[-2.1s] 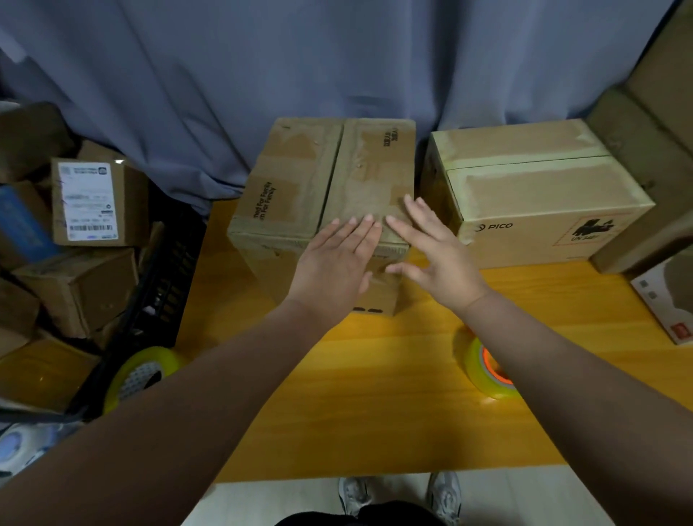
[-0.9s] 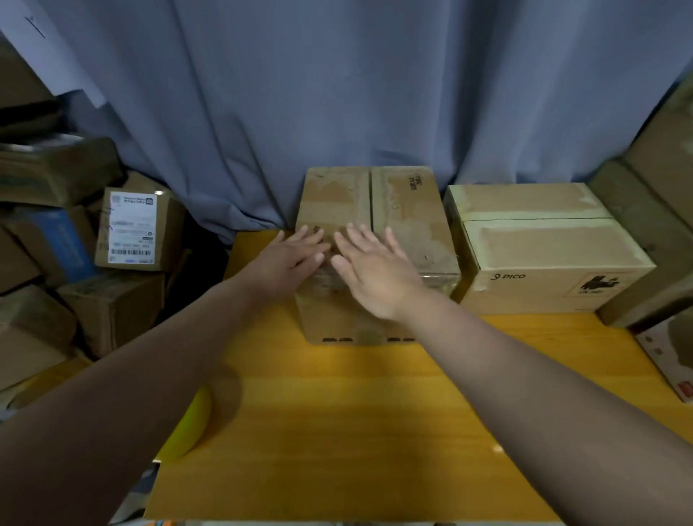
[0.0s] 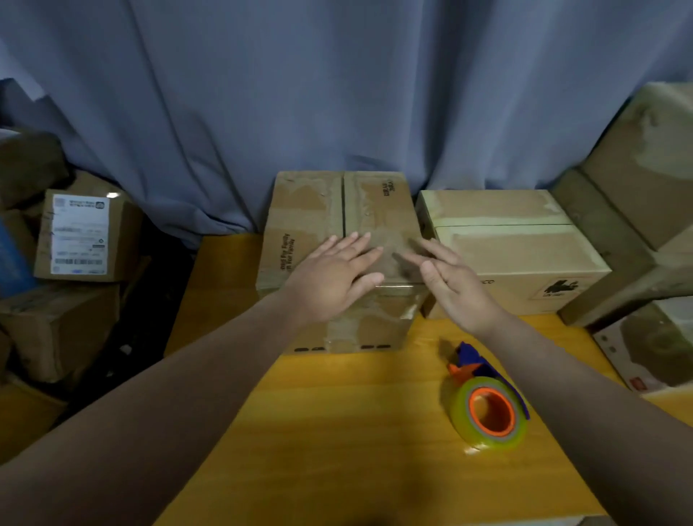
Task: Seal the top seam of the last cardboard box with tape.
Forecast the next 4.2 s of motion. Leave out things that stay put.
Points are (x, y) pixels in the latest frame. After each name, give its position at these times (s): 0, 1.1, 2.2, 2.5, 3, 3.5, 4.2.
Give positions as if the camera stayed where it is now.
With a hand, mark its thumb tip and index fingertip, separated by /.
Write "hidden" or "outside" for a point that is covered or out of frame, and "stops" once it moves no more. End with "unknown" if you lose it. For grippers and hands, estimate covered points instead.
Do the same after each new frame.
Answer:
brown cardboard box with black print: (341, 258) (341, 258) (311, 273) (319, 273) (323, 276) (343, 267) (349, 273)
blue and orange tape dispenser with tape roll: (487, 401) (487, 401) (487, 401) (487, 401) (487, 401) (487, 401) (506, 406)
left hand: (382, 272)/(383, 238) (335, 292)/(352, 266) (397, 303)/(403, 261) (380, 297)/(394, 258) (288, 332)/(312, 301) (428, 291)/(432, 255) (431, 370)/(417, 365)
right hand: (417, 260)/(400, 251) (424, 270)/(408, 271) (407, 263)/(397, 270) (418, 272)/(405, 281) (391, 245)/(411, 251) (447, 284)/(436, 274) (480, 394)/(483, 368)

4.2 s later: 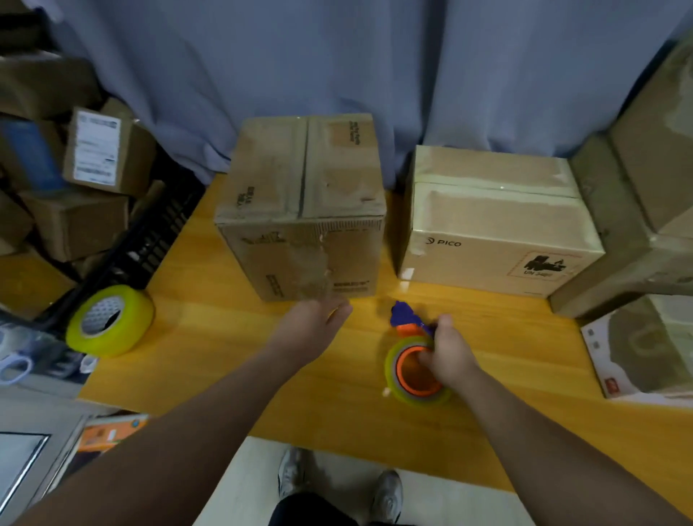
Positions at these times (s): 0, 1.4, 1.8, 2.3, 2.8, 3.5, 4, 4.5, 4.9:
blue and orange tape dispenser with tape roll: (417, 356) (150, 195) (73, 196) (99, 193) (122, 184) (131, 178) (139, 176) (131, 176) (130, 181)
left hand: (349, 307)/(348, 305) (161, 207)/(151, 228) (180, 207)/(135, 231) (193, 215)/(149, 234) (225, 230)/(218, 260) (205, 229)/(243, 242) (242, 247)/(255, 193) (243, 254)/(255, 213) (233, 245)/(250, 219)
right hand: (419, 352)/(430, 329) (303, 221)/(265, 161) (269, 208)/(237, 171) (273, 214)/(246, 183) (274, 216)/(252, 186) (275, 217)/(255, 186) (274, 216)/(253, 185) stops

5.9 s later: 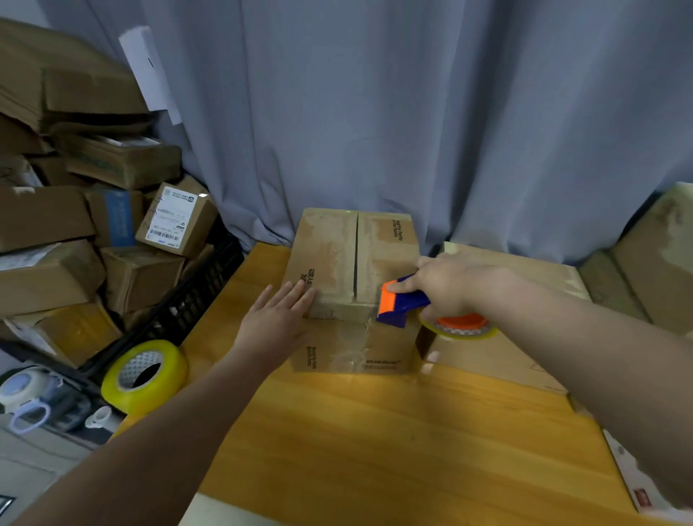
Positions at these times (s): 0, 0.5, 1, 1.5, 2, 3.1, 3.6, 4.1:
brown cardboard box with black print: (353, 291) (356, 289) (323, 277) (322, 278) (323, 279) (325, 280) (330, 280) (334, 281)
blue and orange tape dispenser with tape roll: (435, 309) (438, 314) (370, 312) (429, 313) (433, 326) (512, 347) (485, 352) (465, 380)
left hand: (313, 322)/(316, 276) (335, 320)/(339, 277) (312, 310)/(322, 266) (318, 311)/(329, 271) (348, 328)/(358, 281) (367, 315)/(357, 275) (374, 314)/(352, 274) (380, 324)/(349, 277)
right hand: (412, 309)/(378, 279) (414, 314)/(381, 279) (354, 298)/(337, 286) (400, 311)/(378, 277) (409, 318)/(385, 292) (479, 339)/(452, 293) (458, 347)/(434, 307) (445, 364)/(424, 342)

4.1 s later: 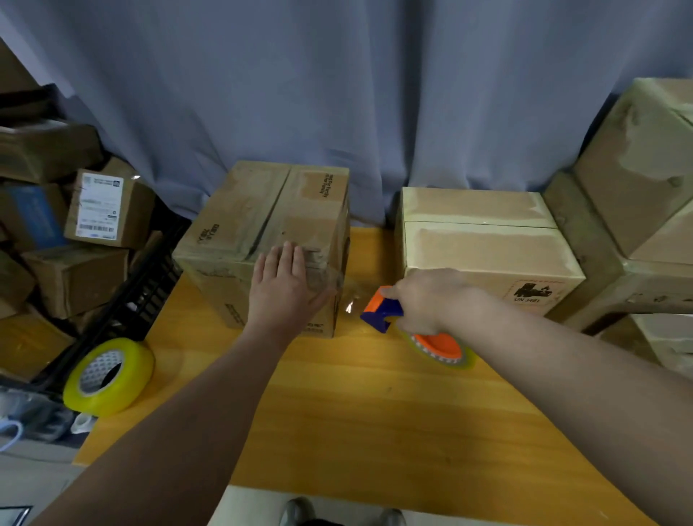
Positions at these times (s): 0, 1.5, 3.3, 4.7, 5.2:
brown cardboard box with black print: (271, 247) (271, 240) (254, 239) (271, 241) (246, 241)
blue and orange tape dispenser with tape roll: (420, 328) (398, 382) stops
left hand: (332, 284)/(294, 241) (343, 294)/(293, 239) (297, 286)/(292, 235) (266, 281)/(273, 241) (194, 272)/(215, 246)
right hand: (401, 314)/(381, 295) (338, 266)/(334, 297) (338, 296)/(334, 285) (332, 261)/(329, 258) (271, 259)/(288, 220)

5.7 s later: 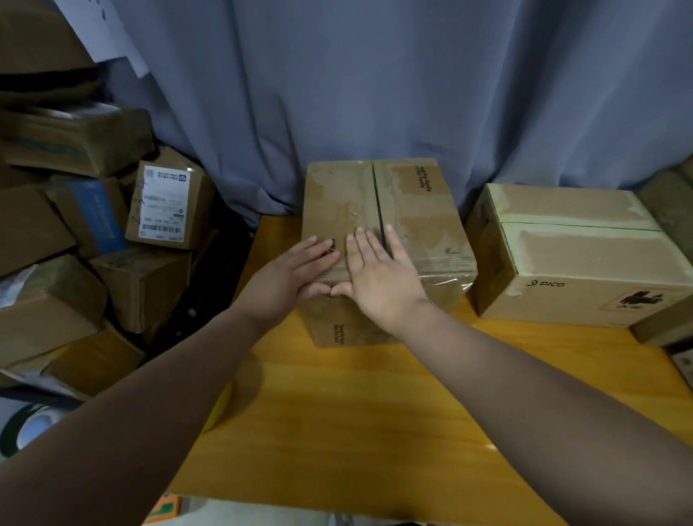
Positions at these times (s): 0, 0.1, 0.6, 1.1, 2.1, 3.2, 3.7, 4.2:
brown cardboard box with black print: (382, 249) (383, 248) (381, 250) (385, 249) (393, 242) (361, 271) (380, 261) (409, 223)
left hand: (336, 281)/(333, 255) (335, 285)/(331, 257) (404, 268)/(401, 226) (417, 286)/(398, 227) (471, 275)/(446, 227) (430, 327)/(446, 273) (399, 295)/(416, 251) (417, 244)/(440, 208)
right hand: (329, 280)/(349, 228) (329, 283)/(349, 227) (394, 257)/(399, 223) (429, 265)/(428, 224) (458, 264)/(459, 241) (447, 251)/(436, 251) (478, 269)/(470, 265) (495, 238)/(505, 225)

